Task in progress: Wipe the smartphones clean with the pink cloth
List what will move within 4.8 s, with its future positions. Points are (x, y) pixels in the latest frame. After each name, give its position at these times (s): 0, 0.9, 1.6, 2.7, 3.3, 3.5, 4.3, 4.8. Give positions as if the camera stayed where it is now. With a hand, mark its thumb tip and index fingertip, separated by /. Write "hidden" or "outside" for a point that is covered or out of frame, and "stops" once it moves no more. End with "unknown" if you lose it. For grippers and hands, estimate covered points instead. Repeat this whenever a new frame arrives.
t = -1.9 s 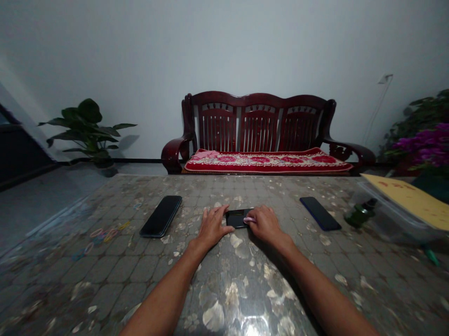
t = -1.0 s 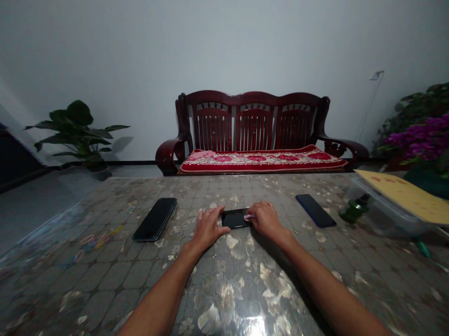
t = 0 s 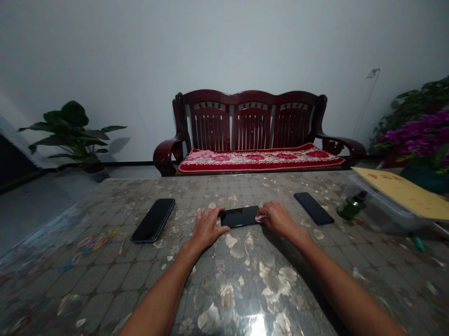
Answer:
small pink cloth: (260, 217) (241, 223) (240, 223) (222, 216) (227, 212) (236, 209) (249, 216) (261, 210)
right hand: (260, 217)/(258, 219) (242, 224)/(241, 224) (239, 223)/(240, 224) (223, 217)/(223, 215) (229, 211)/(230, 211) (237, 209)/(238, 210) (249, 216)/(250, 218) (260, 210)/(260, 214)

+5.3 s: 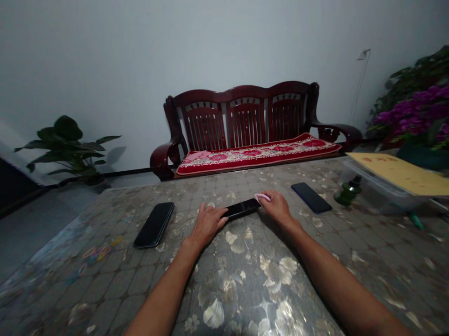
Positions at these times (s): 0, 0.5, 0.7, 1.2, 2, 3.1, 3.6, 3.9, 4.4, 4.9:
dark smartphone: (240, 209) (239, 206) (238, 204) (237, 201) (239, 201) (236, 198) (237, 208) (238, 208) stops
small pink cloth: (262, 197) (259, 198) (255, 197) (254, 195) (260, 193) (262, 197) (246, 205) stops
left hand: (225, 219)/(228, 212) (223, 210)/(226, 208) (223, 208)/(226, 208) (222, 205)/(223, 210) (223, 207)/(224, 208) (223, 202)/(222, 205) (223, 214)/(225, 216) unknown
right hand: (259, 197)/(257, 199) (258, 197)/(257, 199) (256, 197)/(254, 198) (254, 195)/(253, 197) (259, 193)/(257, 194) (259, 197)/(259, 198) (244, 204)/(243, 206) stops

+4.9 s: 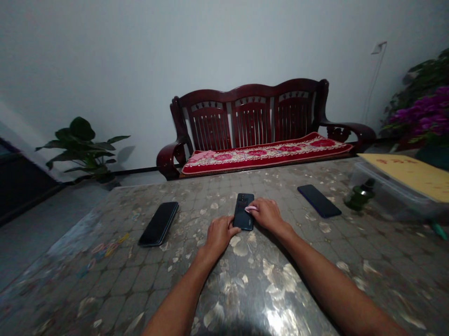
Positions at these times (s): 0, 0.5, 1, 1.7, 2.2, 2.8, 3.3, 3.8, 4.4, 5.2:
small pink cloth: (250, 208) (251, 210) (249, 197) (247, 203) (245, 204) (243, 204) (244, 202) (241, 204) (247, 211) (249, 202)
left hand: (238, 229)/(235, 228) (239, 232)/(238, 219) (241, 230)/(245, 227) stops
right hand: (249, 209)/(249, 210) (249, 210)/(250, 211) (248, 196)/(251, 197) (247, 203)/(246, 203) (245, 204)/(245, 205) (243, 205)/(244, 205) (244, 202)/(244, 202) (242, 205)/(241, 206) (248, 211)/(246, 212) (250, 203)/(249, 204)

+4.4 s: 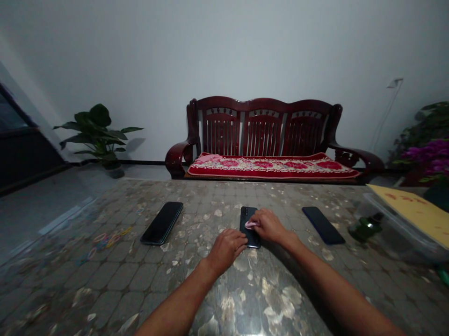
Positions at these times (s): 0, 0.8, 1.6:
small pink cloth: (250, 224) (253, 215) (255, 216)
right hand: (252, 224)/(249, 225) (255, 216)/(253, 217) (257, 216)/(255, 218)

